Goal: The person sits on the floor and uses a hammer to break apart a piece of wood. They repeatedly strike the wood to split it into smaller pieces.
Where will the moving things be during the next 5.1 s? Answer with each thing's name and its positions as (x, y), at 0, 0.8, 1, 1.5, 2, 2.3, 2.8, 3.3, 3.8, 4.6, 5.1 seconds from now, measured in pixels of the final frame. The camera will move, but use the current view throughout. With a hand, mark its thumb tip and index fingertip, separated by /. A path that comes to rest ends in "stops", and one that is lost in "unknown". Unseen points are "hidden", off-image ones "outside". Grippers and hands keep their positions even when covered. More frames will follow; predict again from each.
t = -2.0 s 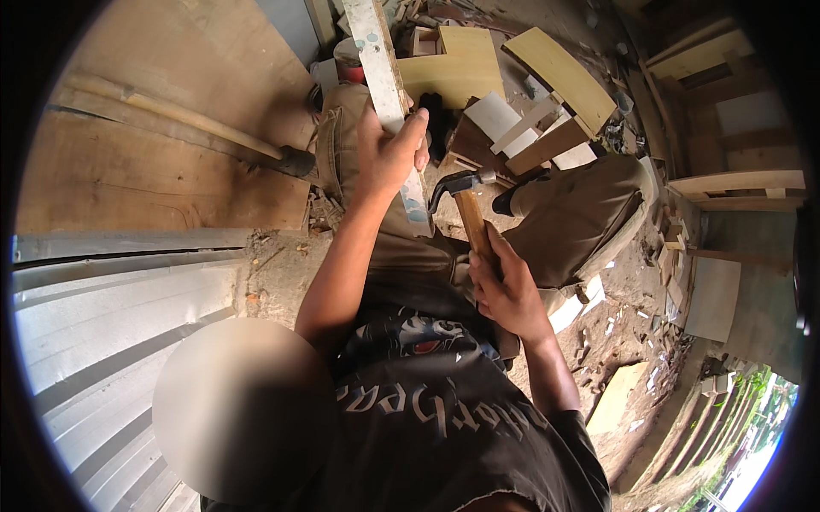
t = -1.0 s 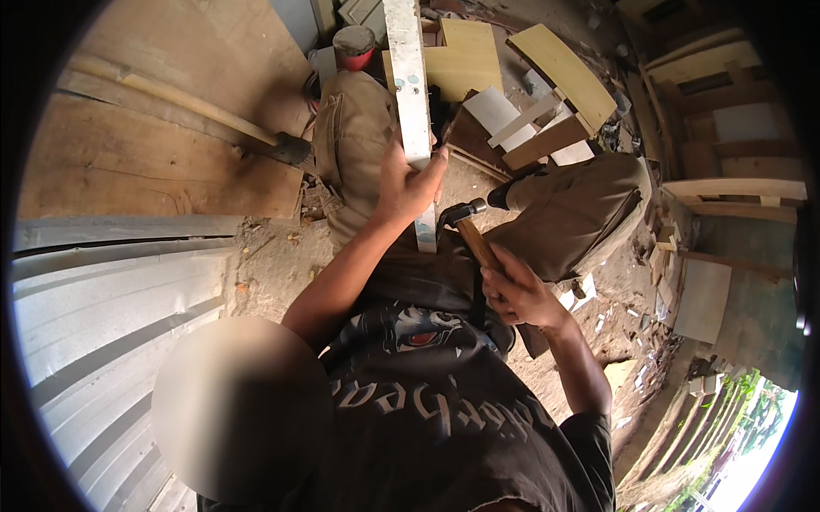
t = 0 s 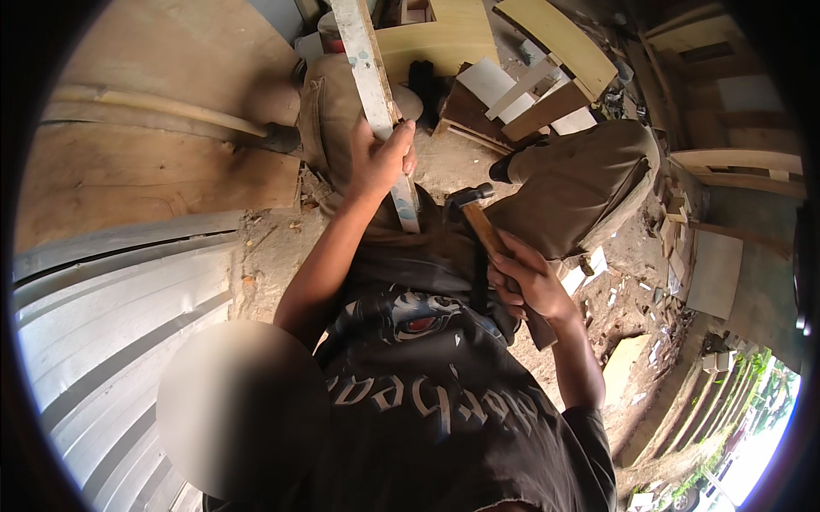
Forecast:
claw hammer with wooden handle: (496, 250) (478, 234) (476, 248) (473, 249) (476, 224) (434, 318) (488, 217) (476, 219) (484, 232) (500, 222) (494, 237)
long paint-stained wooden slat: (372, 84) (371, 87) (373, 88) (378, 83) (362, 46) (312, 29) (352, 34) (376, 58) (390, 68) (356, 59) (369, 67)
left hand: (412, 124)/(401, 119) (412, 125)/(397, 120) (412, 127)/(398, 121) (417, 121)/(405, 118) (408, 67)/(392, 67) (355, 30)/(341, 46) (396, 44)/(386, 38) (419, 79)/(402, 71) (428, 101)/(413, 91) (400, 75)/(387, 72) (392, 77)/(386, 77)
right hand: (502, 258)/(492, 230) (473, 236)/(461, 211) (466, 257)/(461, 226) (471, 272)/(477, 226) (471, 259)/(479, 203) (453, 334)/(430, 293) (490, 244)/(472, 246) (484, 244)/(472, 251) (491, 239)/(476, 265) (479, 253)/(487, 258) (475, 263)/(497, 236)

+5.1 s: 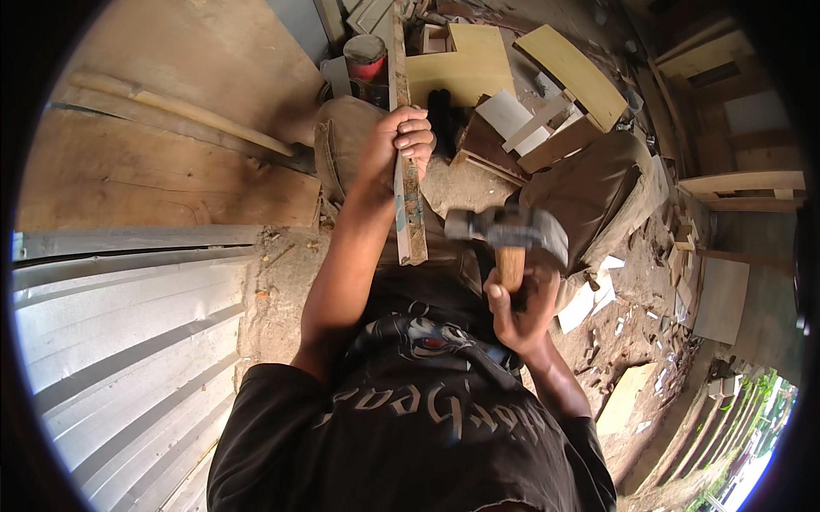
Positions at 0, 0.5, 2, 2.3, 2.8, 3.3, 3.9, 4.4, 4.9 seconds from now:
claw hammer with wooden handle: (510, 265) (524, 266) (531, 241) (513, 220) (648, 153) (631, 170) (644, 142) (636, 139) (630, 136)
long paint-stained wooden slat: (401, 100) (401, 93) (407, 80) (398, 83) (481, 29) (514, 89) (493, 79) stops
left hand: (422, 111)/(416, 111) (423, 109)/(420, 107) (430, 91)/(428, 84) (432, 98)/(430, 90) (554, 79)/(528, 94) (579, 125)/(538, 110) (572, 107)/(528, 97) (578, 107)/(523, 103) (579, 108)/(526, 103)
right hand: (491, 289)/(512, 264) (504, 275)/(521, 245) (499, 276)/(515, 255) (478, 247)/(497, 234) (635, 133)/(634, 143) (627, 155)/(619, 167) (637, 150)/(646, 144) (634, 149)/(641, 142) (630, 149)/(638, 137)

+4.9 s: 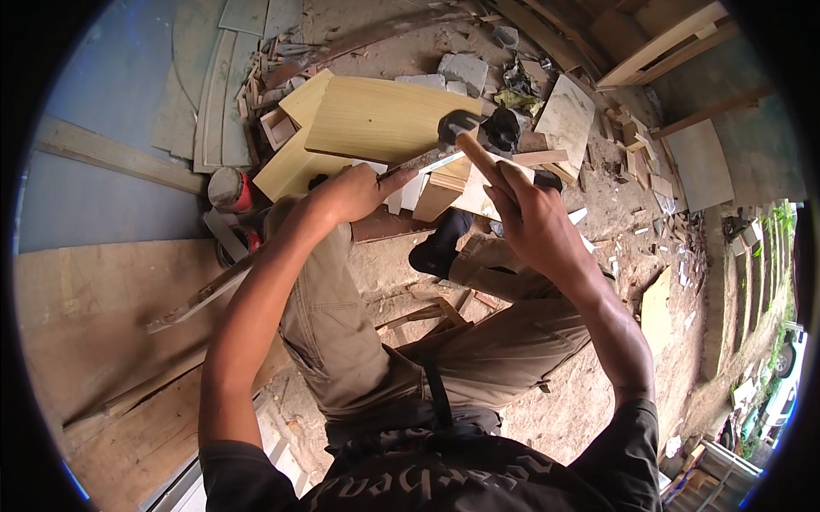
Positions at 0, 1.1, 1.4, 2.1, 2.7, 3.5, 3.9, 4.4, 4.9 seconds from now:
claw hammer with wooden handle: (493, 175) (536, 182) (532, 225) (553, 253) (400, 403) (365, 419) (378, 440) (390, 426) (358, 421)
long paint-stained wooden slat: (310, 223) (310, 248) (308, 292) (324, 372) (280, 404) (273, 417) (274, 401) (287, 391) (290, 381)
left hand: (416, 175)/(364, 201) (418, 187)/(366, 209) (437, 240)/(379, 250) (367, 328)/(374, 325) (291, 382)/(275, 346) (273, 416)/(270, 375) (272, 395)/(272, 370) (282, 389)/(292, 366) (259, 366)/(304, 365)
right hand: (500, 196)/(505, 168) (511, 186)/(527, 192) (517, 198)/(523, 211) (547, 225)/(541, 231) (404, 429)/(398, 383) (367, 449)/(381, 392) (379, 465)/(372, 401) (392, 454)/(392, 397) (377, 443)/(360, 399)

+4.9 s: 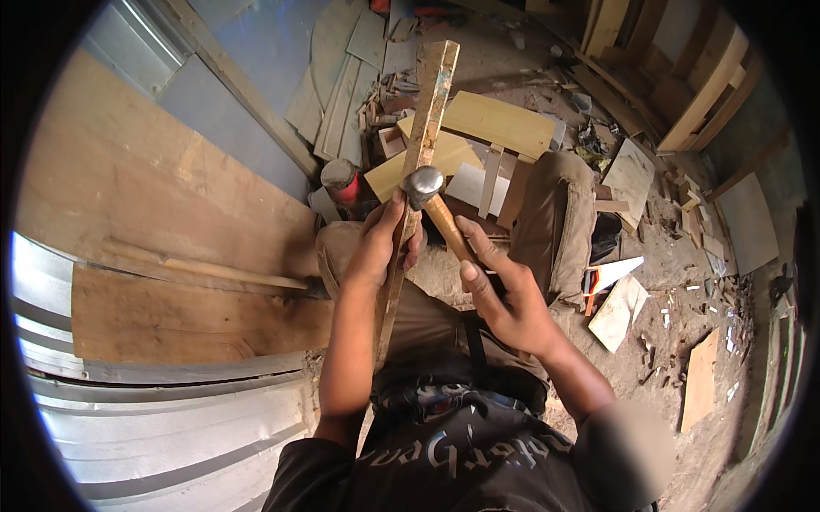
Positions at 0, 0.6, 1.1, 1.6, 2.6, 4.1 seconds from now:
claw hammer with wooden handle: (459, 246) (499, 282) (516, 322) (558, 273) (522, 316) (539, 280)
long paint-stained wooden slat: (406, 224) (435, 264) (447, 280) (402, 248) (448, 263) (430, 284)
left hand: (396, 191)/(420, 220) (438, 250)/(444, 269) (424, 295)/(433, 296) (397, 276)/(399, 301) (408, 311)/(399, 323) (423, 313)/(403, 323)
right hand: (468, 274)/(466, 227) (516, 296)/(507, 285) (552, 344)/(540, 325) (593, 305)/(571, 288) (570, 336)/(545, 309) (567, 304)/(555, 275)

